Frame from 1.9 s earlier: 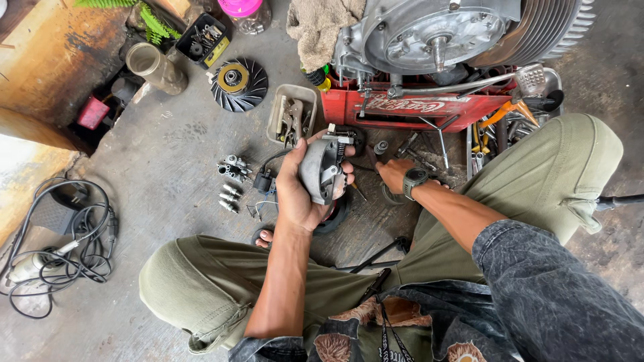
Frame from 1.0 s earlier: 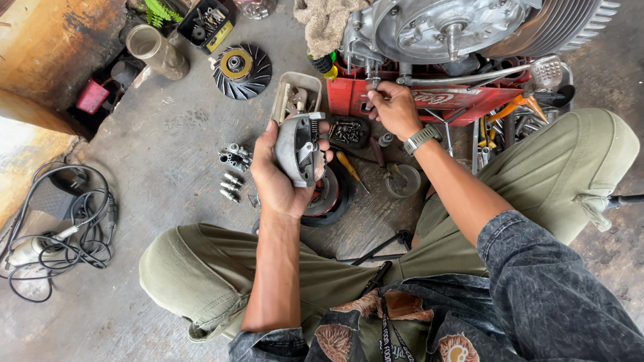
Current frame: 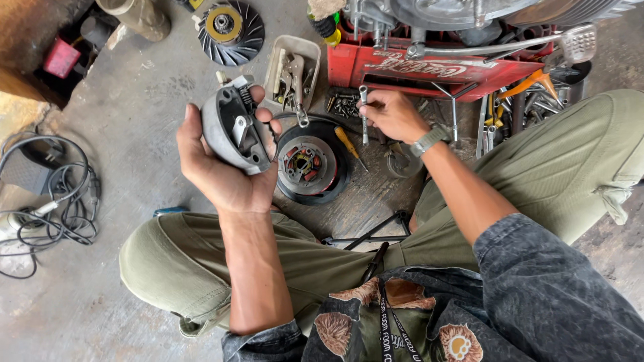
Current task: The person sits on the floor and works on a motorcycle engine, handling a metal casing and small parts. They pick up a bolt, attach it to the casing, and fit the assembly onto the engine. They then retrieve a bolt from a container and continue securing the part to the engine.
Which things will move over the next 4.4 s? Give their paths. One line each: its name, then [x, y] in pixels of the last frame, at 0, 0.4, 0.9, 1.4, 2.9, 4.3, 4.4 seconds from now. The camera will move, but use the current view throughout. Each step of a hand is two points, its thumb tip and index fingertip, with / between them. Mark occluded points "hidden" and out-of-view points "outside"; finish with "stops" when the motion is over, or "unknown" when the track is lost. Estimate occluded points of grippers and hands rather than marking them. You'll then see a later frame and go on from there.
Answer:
gray metal gear selector casing: [238, 126] [219, 130] [220, 131] [222, 130] [218, 132] [331, 120] [344, 123]
small silver wrench: [364, 116] [345, 127] [356, 147] hidden hidden [376, 135] [376, 135]
left hand: [190, 109]/[238, 90] [173, 117]/[223, 93] [174, 117]/[225, 94] [178, 116]/[224, 93] [174, 121]/[221, 98] [312, 92]/[332, 92] [327, 93]/[345, 90]
right hand: [363, 109]/[360, 109] [343, 120]/[347, 123] [355, 138]/[354, 139] [355, 140]/[356, 144] [308, 149]/[311, 147] [406, 68]/[402, 52] [408, 60]/[405, 44]

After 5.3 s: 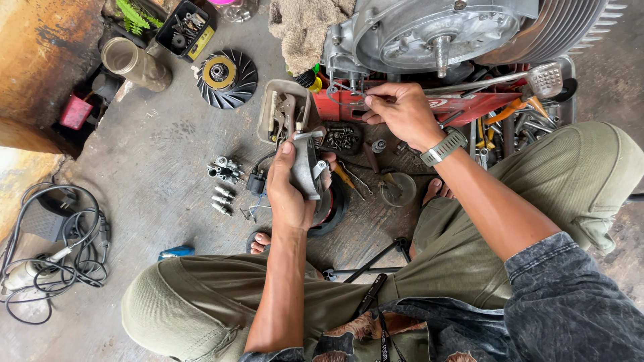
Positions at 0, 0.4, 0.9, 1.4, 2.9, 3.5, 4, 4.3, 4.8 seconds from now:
gray metal gear selector casing: [307, 164] [310, 159] [311, 138] [309, 140] [296, 149] [299, 153] [302, 152] [309, 152] [340, 142]
thin gray gasket: [348, 98] [348, 88] [348, 83] [348, 81] [348, 72] stops
left hand: [288, 146]/[303, 132] [291, 139]/[306, 127] [291, 118]/[309, 110] [289, 118]/[312, 113] [267, 122]/[308, 113] [266, 126]/[307, 117] [273, 129]/[309, 118] [277, 136]/[296, 118] [327, 155]/[325, 118]
right hand: [367, 99]/[362, 95] [367, 97]/[363, 92] [367, 92]/[364, 87] [367, 88]/[364, 83] [332, 86]/[363, 93] [325, 72]/[364, 80] [338, 93]/[368, 97] [362, 119]/[357, 118] [356, 162]/[349, 139]

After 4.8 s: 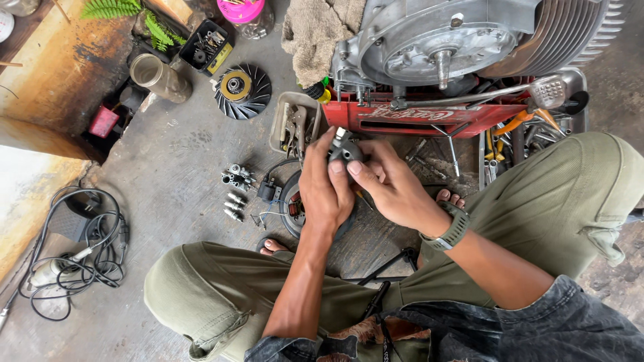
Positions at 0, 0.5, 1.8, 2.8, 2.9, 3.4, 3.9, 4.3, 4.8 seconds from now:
gray metal gear selector casing: [344, 151] [359, 159] [358, 136] [363, 125] [363, 125] [364, 124] [363, 129] [362, 126] [361, 124]
left hand: [330, 162]/[330, 128] [344, 163]/[341, 125] [350, 125]/[353, 116] [355, 106]/[360, 102] [355, 107]/[360, 103] [357, 105]/[361, 102] stops
right hand: [359, 170]/[353, 148] [376, 152]/[363, 141] [363, 134]/[369, 124] [367, 128]/[375, 112] [367, 127]/[375, 111] [364, 134]/[375, 116] [363, 143]/[373, 126] [363, 134]/[373, 116] [362, 137]/[371, 120]

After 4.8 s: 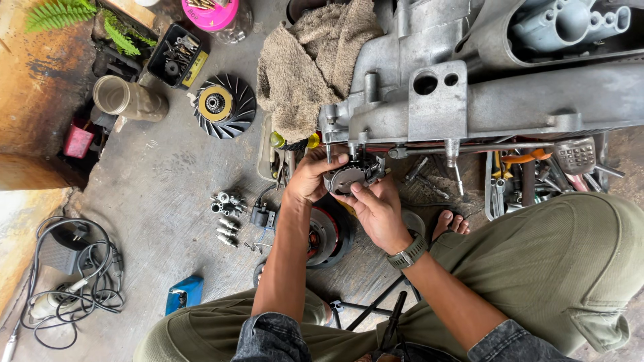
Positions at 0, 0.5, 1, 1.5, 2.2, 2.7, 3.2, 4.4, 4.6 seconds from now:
right hand: [354, 187]/[364, 166] [346, 183]/[358, 163] [359, 183]/[359, 173] [362, 179]/[365, 168] [365, 179]/[378, 166] [365, 187]/[382, 155] [380, 178]/[384, 158] [378, 169]/[378, 161] [371, 175]/[376, 164]

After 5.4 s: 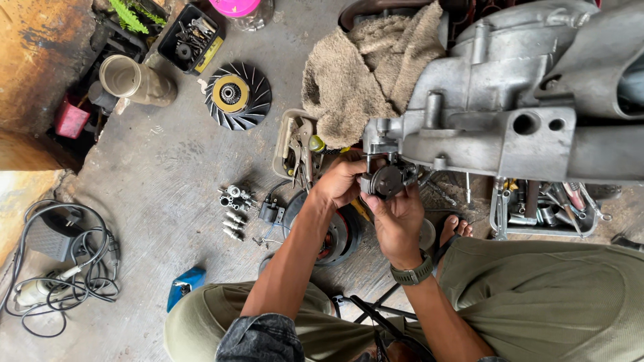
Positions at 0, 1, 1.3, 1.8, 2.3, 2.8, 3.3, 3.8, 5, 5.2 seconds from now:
gray metal gear selector casing: [387, 179] [385, 173] [387, 171] [384, 167] [385, 170] [385, 168] [386, 169] [386, 157] [392, 161] [388, 156]
left hand: [380, 167]/[380, 166] [349, 175]/[350, 160] [358, 181]/[341, 152] [351, 164]/[357, 142] [430, 15]/outside [425, 23]/outside [423, 24]/outside [410, 33]/outside [405, 180]/[387, 63] [378, 188]/[390, 73]
right hand: [372, 198]/[397, 167] [371, 192]/[392, 169] [370, 190]/[391, 173] [367, 188]/[393, 167] [360, 188]/[392, 167] [363, 181]/[396, 161] [362, 175]/[414, 154] [399, 187]/[390, 184] [393, 184]/[394, 178] [390, 177]/[395, 170]

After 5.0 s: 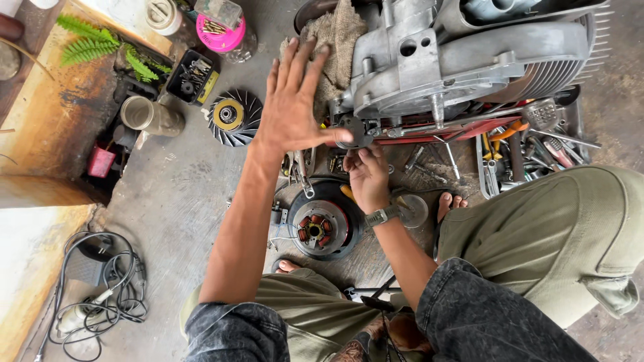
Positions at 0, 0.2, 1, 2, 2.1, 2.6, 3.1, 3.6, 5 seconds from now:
left hand: [352, 130]/[321, 44] [347, 156]/[330, 55] [357, 160]/[330, 64] [361, 155]/[333, 86] [365, 161]/[335, 87] [349, 171]/[310, 128] [327, 186]/[325, 180] [318, 178]/[316, 170] [283, 172]/[283, 162]
right hand: [363, 156]/[363, 150] [359, 149]/[363, 144] [359, 151]/[363, 143] [347, 151]/[362, 144] [370, 155]/[370, 152] [376, 173]/[375, 168] [407, 174]/[404, 164] [386, 180]/[381, 171] [347, 171]/[346, 170]

